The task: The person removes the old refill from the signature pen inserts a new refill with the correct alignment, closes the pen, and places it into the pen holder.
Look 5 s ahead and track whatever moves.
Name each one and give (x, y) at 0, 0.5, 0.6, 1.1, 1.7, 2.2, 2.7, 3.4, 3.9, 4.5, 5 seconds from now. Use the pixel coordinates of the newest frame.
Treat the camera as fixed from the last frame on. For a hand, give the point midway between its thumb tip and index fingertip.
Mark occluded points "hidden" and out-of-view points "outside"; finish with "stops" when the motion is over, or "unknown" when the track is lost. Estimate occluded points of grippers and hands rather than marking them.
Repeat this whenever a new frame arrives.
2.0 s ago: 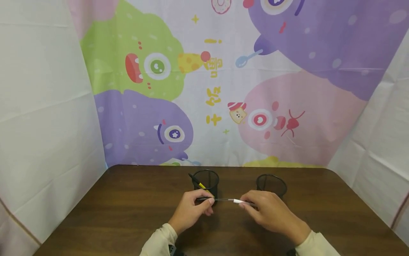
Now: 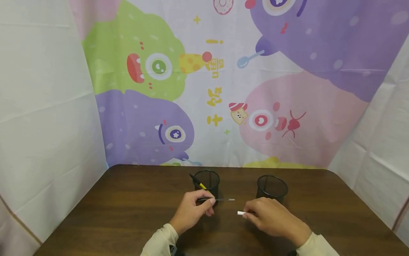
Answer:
white pen barrel: (242, 213) (244, 216) (244, 216) (245, 218) (246, 218) (246, 222) (246, 224) stops
right hand: (240, 212) (242, 215) (243, 216) (243, 218) (244, 219) (244, 221) (245, 223) (246, 223) (242, 220) (240, 213) (238, 210)

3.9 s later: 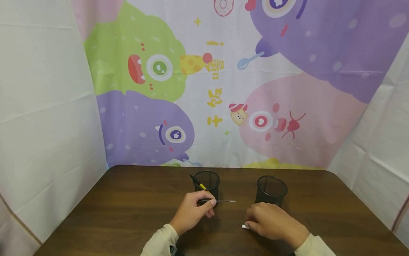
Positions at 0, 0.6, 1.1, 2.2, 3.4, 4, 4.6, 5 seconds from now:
black pen grip section: (207, 201) (208, 202) (210, 203) (213, 207) stops
thin pen refill: (223, 201) (224, 203) (227, 205) (230, 209) stops
left hand: (214, 198) (215, 199) (218, 202) (221, 204) (224, 206) (224, 205) stops
right hand: (242, 220) (240, 213) (237, 210) (233, 208) stops

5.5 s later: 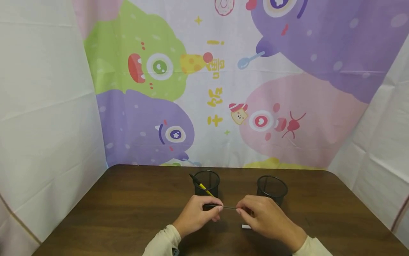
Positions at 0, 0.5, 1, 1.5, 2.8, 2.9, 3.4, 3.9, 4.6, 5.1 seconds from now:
black pen grip section: (213, 206) (212, 206) (212, 206) (211, 205) (209, 203) stops
left hand: (221, 203) (221, 203) (221, 203) (218, 202) (217, 200) (217, 200) (215, 200) (214, 198) stops

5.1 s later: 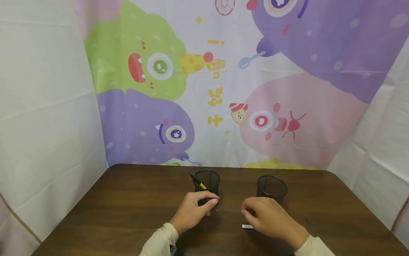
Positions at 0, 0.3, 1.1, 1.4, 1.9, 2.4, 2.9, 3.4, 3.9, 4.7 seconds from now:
thin pen refill: (231, 210) (234, 213) (236, 218) (237, 218) (237, 220) (238, 221) stops
right hand: (239, 208) (239, 209) (241, 213) (241, 213) (242, 215) (243, 216) (246, 218) (246, 218) (245, 218) (243, 213)

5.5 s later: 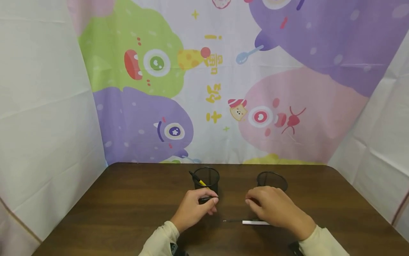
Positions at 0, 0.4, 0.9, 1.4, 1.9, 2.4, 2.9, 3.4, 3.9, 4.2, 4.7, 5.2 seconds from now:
right hand: (242, 199) (243, 195) (247, 183) (254, 177) (257, 176) (257, 178) (256, 179) (256, 182) stops

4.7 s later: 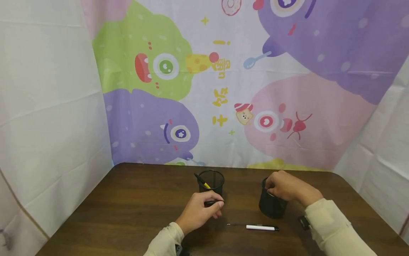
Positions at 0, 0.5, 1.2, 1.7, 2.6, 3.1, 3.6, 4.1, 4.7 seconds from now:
thin pen refill: hidden (271, 194) (270, 190) (270, 188) (270, 184) (266, 178) (263, 182) (258, 186) (252, 191)
right hand: (262, 189) (262, 187) (261, 179) (262, 176) (262, 174) (258, 177) (255, 182) (251, 187) (248, 190)

